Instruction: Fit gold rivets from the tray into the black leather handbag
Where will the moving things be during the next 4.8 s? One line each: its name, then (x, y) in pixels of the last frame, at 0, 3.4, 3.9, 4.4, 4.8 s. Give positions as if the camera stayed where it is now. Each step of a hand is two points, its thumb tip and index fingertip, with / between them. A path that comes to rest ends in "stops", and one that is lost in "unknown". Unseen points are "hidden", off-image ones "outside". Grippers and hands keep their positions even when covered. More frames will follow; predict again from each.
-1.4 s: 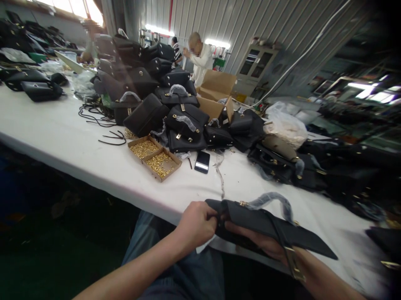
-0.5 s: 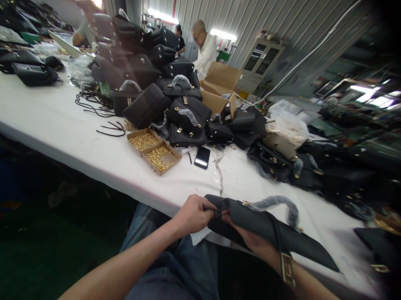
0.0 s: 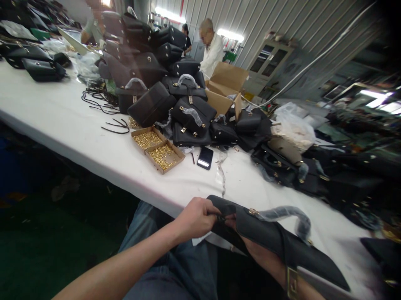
black leather handbag with plastic-wrapped handle: (266, 238) (263, 245) (262, 246) (262, 244) (263, 240)
left hand: (214, 220)/(226, 225) (211, 224)/(222, 224) (212, 225)/(225, 226) (212, 225)/(222, 234) (213, 222)/(224, 229)
right hand: (232, 222)/(225, 220) (229, 233)/(229, 232) unknown

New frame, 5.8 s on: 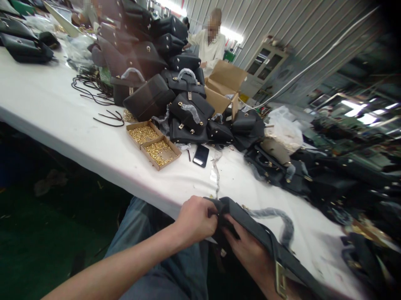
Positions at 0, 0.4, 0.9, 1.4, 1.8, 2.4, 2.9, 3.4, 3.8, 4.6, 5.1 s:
black leather handbag with plastic-wrapped handle: (258, 239) (257, 238) (257, 239) (256, 239) (256, 239) (254, 235) (253, 231) (254, 232) (254, 232) (244, 222) (251, 221)
left hand: (213, 217)/(217, 221) (214, 218)/(218, 220) (218, 232)/(218, 226) (216, 226)/(222, 226) (219, 227)/(223, 225) (223, 240)/(214, 221) (228, 242)/(219, 215) (212, 225)/(217, 213) (219, 227)/(222, 206) (231, 233)/(218, 215) (220, 215)/(220, 208)
right hand: (225, 224)/(224, 215) (223, 224)/(223, 212) (221, 226)/(218, 215) (224, 226)/(228, 215) (225, 226)/(229, 216) (227, 223)/(227, 216) (230, 227)/(229, 217) (232, 224)/(233, 216) (233, 228)/(233, 220) (225, 212)/(225, 204) (227, 209)/(221, 201)

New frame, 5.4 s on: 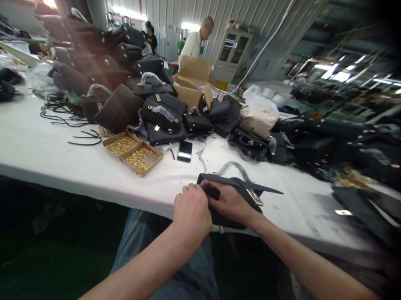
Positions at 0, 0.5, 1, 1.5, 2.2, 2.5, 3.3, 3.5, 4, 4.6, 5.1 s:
left hand: (201, 204)/(200, 196) (198, 192)/(198, 191) (198, 191)/(199, 194) (199, 188)/(200, 189) (199, 183)/(198, 186) (200, 183)/(199, 184) (199, 181)/(199, 185) (199, 181)/(200, 185) (198, 183)/(198, 186) stops
right hand: (208, 197)/(200, 189) (211, 195)/(204, 186) (209, 193)/(204, 184) (210, 192)/(205, 183) (205, 186)/(203, 179) (206, 186)/(202, 180) (203, 185)/(204, 177) (203, 185)/(205, 179) (205, 186)/(204, 179) (206, 186)/(203, 180) (207, 188)/(203, 183)

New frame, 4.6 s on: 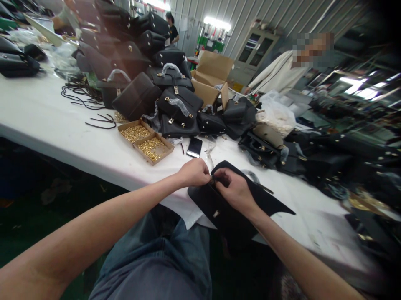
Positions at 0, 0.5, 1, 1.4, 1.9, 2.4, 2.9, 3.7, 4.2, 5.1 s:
black leather handbag with plastic-wrapped handle: (234, 203) (233, 203) (233, 205) (231, 204) (230, 201) (230, 200) (230, 200) (228, 198) stops
left hand: (209, 179)/(206, 182) (207, 179)/(206, 182) (205, 178)/(206, 181) (205, 178)/(206, 181) (206, 179)/(206, 182) (205, 184)/(206, 186) (205, 184)/(204, 183) (204, 182)/(203, 181) (201, 181)/(203, 182) (202, 185)/(202, 184)
right hand: (217, 182)/(214, 176) (217, 184)/(214, 178) (211, 185)/(210, 178) (211, 182)/(210, 177) (211, 182)/(210, 177) (211, 184)/(209, 179) (210, 187)/(208, 181) (207, 185)/(205, 178) (207, 184)/(205, 176) (205, 186)/(202, 180)

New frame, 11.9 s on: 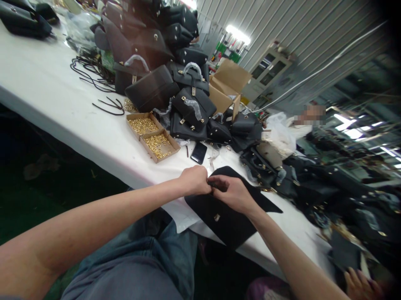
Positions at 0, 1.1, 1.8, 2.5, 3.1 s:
right hand: (212, 189)/(207, 181) (213, 186)/(209, 177) (222, 183)/(216, 180) (214, 186)/(209, 187) (212, 186)/(209, 190)

